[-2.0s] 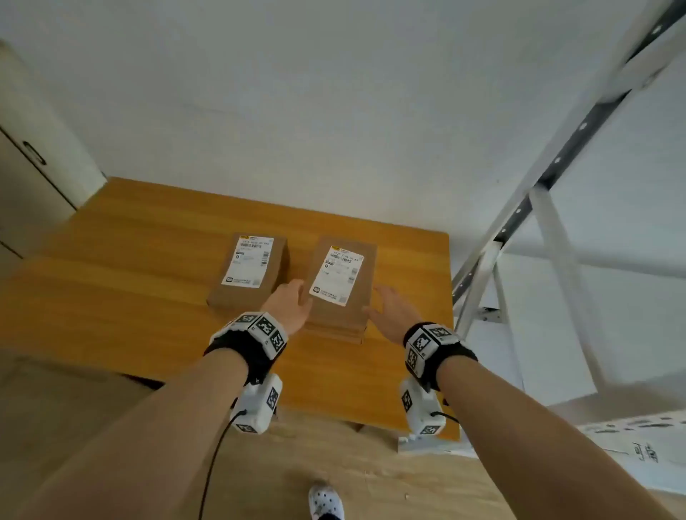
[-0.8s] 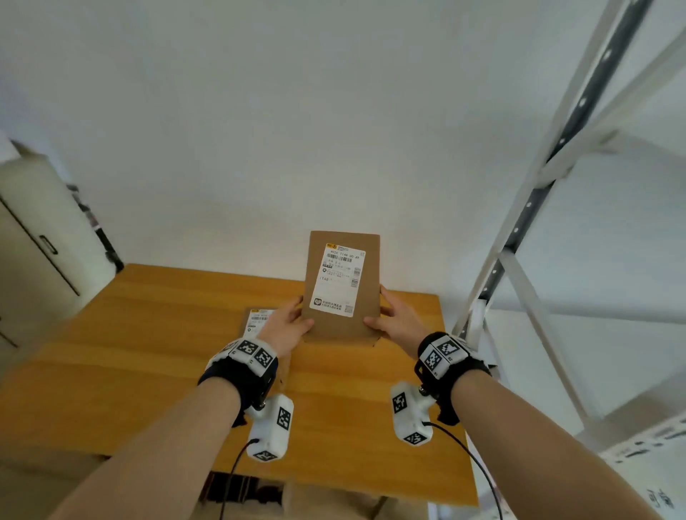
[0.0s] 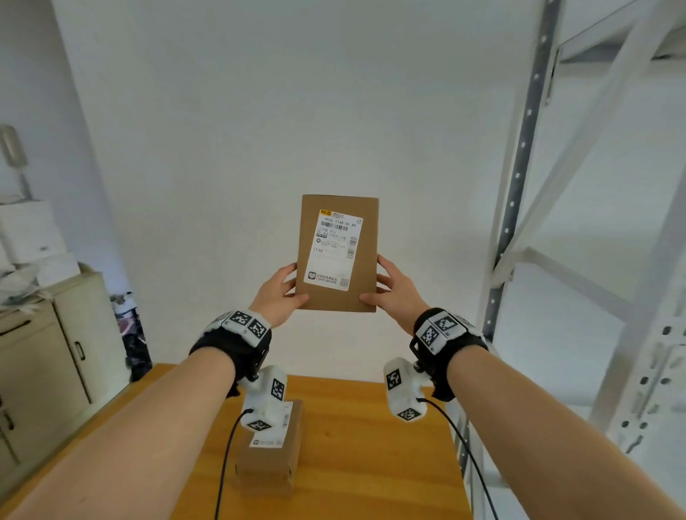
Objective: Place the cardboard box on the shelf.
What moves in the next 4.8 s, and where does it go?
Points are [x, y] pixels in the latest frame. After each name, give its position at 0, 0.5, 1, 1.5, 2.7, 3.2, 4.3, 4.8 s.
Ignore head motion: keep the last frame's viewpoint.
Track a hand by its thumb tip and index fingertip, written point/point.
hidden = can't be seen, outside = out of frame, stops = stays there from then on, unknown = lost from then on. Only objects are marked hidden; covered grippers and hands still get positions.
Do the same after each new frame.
larger cardboard box with white label: [338, 253] [341, 265] [392, 352] outside outside outside outside outside
left hand: [306, 298]/[297, 265] [307, 321]/[294, 279] [349, 451]/[327, 369] outside unknown
right hand: [362, 300]/[374, 256] [373, 318]/[381, 264] [446, 453]/[453, 357] outside unknown

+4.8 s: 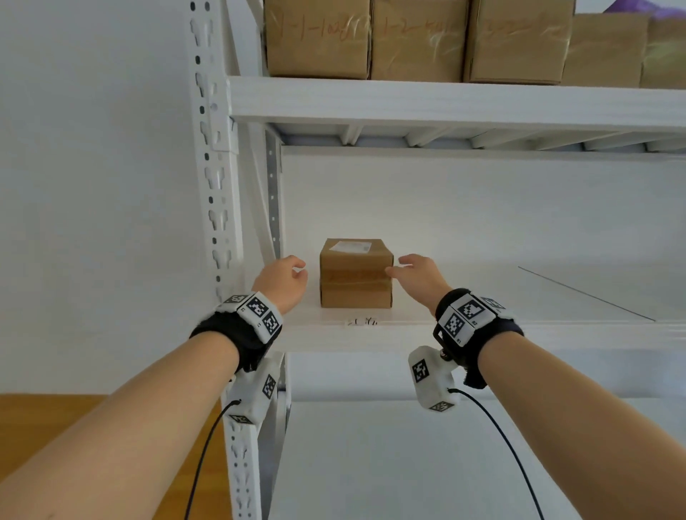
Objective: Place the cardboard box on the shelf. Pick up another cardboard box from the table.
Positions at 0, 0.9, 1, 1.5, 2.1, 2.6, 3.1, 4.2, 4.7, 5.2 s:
smaller cardboard box with white label: [72, 445] [72, 445] [72, 445] [72, 445] [72, 445] [72, 445] [70, 439] [63, 325] [48, 280] [50, 275]
left hand: [302, 268]/[302, 263] [139, 473]/[143, 471] [110, 477]/[113, 478] outside outside/[1, 463] [11, 455]/[21, 446] [42, 456]/[53, 445] [36, 348]/[45, 334] [21, 311]/[31, 290] [22, 306]/[34, 284]
right hand: [387, 268]/[398, 261] [224, 474]/[232, 453] [196, 478]/[206, 456] [63, 473]/[83, 462] [60, 451]/[74, 446] [54, 446]/[81, 429] [63, 454]/[102, 434] [66, 349]/[96, 324] [53, 313]/[78, 284] [55, 308]/[82, 281]

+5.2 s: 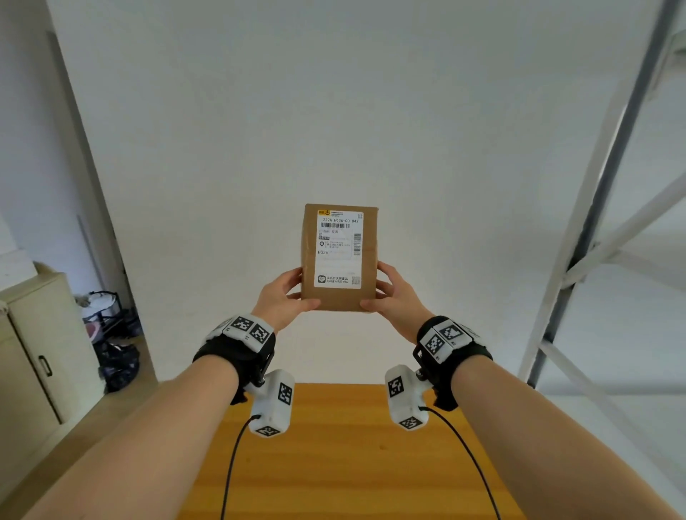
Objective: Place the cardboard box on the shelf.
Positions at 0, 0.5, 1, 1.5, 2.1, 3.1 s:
smaller cardboard box with white label: [339, 257] [445, 298] [612, 409] outside outside outside
left hand: [321, 305]/[305, 269] [428, 360]/[398, 311] [627, 518]/[542, 430] outside outside outside
right hand: [364, 308]/[371, 265] [477, 363]/[475, 303] [685, 504]/[636, 399] outside unknown

